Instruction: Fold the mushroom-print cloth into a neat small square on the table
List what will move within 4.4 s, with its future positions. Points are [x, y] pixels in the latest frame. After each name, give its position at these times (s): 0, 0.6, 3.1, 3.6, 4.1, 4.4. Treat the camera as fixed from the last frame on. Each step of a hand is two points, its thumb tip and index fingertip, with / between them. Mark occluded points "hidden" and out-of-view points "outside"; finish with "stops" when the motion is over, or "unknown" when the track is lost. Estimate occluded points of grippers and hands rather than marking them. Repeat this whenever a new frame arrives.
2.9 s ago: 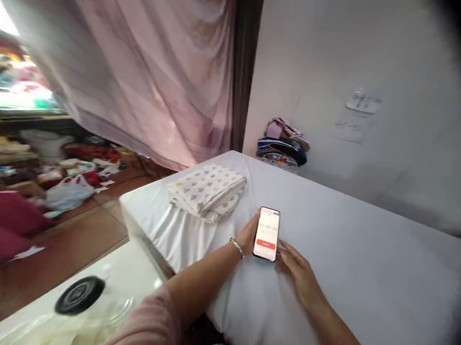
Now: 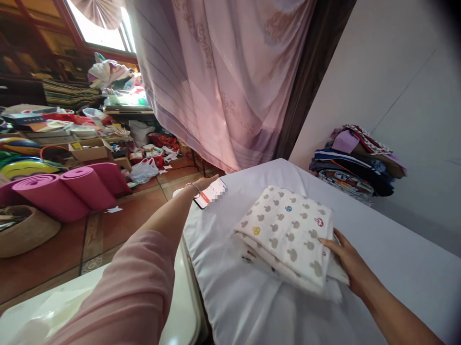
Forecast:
mushroom-print cloth: [287, 233] [291, 239] hidden hidden outside outside
folded white cloth with small prints: hidden hidden [264, 232] [288, 175] [280, 185] [280, 185]
right hand: [319, 236]/[326, 227] [339, 267]/[348, 259] unknown

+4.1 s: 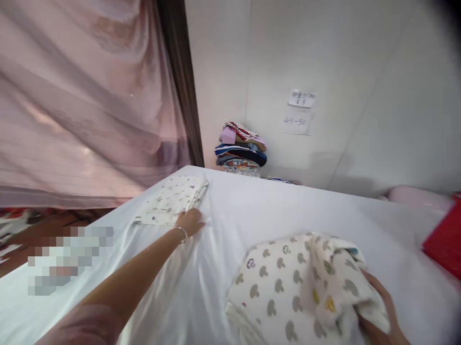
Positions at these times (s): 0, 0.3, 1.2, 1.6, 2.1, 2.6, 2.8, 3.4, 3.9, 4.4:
mushroom-print cloth: [306, 290] [299, 300] [307, 288] [314, 296] [311, 291] [311, 290] [311, 289] [317, 298] [317, 290] [302, 261]
left hand: [204, 222]/[205, 216] [257, 278]/[257, 258] unknown
right hand: [354, 272]/[352, 270] [360, 264]/[340, 261] outside/[456, 261] outside/[351, 333] outside/[385, 344] [432, 333]/[419, 327] outside/[402, 323] outside/[457, 341] outside/[448, 299] [364, 217]/[358, 210]

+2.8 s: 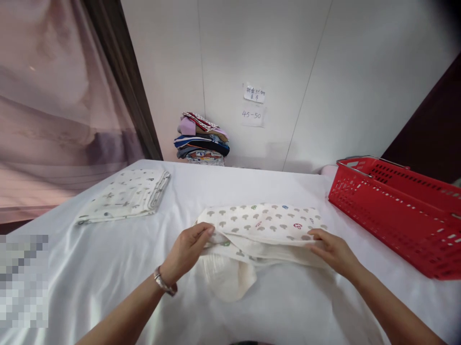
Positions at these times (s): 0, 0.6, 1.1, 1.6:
mushroom-print cloth: [261, 237] [266, 242] [265, 235] [255, 220]
left hand: [212, 229]/[214, 237] [215, 254]/[216, 236] [201, 211]/[201, 211] [216, 173]/[211, 171]
right hand: [310, 244]/[306, 235] [342, 244]/[332, 238] [338, 222]/[327, 216] [290, 180]/[288, 178]

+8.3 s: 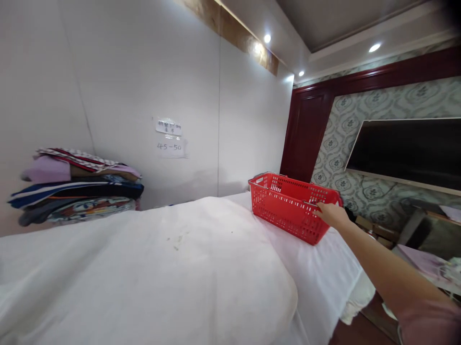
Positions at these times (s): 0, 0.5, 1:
mushroom-print cloth: [166, 278] [166, 278] [168, 297]
red plastic basket: [294, 205] [306, 208] [307, 215]
right hand: [314, 209]/[317, 204] [321, 211]/[325, 213] [275, 261]/[268, 245]

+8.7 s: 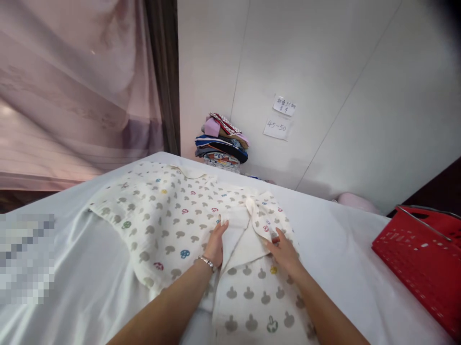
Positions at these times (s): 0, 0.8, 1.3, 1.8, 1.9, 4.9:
mushroom-print cloth: [205, 240] [210, 242] [213, 242] [215, 244] [216, 244] [275, 268]
left hand: [230, 222]/[230, 218] [244, 222]/[241, 230] [275, 245]/[288, 231] [272, 252]/[286, 236] [271, 253]/[286, 236] [242, 174]/[236, 176]
right hand: [268, 242]/[273, 228] [299, 233]/[292, 234] [282, 239]/[279, 231] [289, 238]/[285, 230] [291, 237]/[288, 229] outside

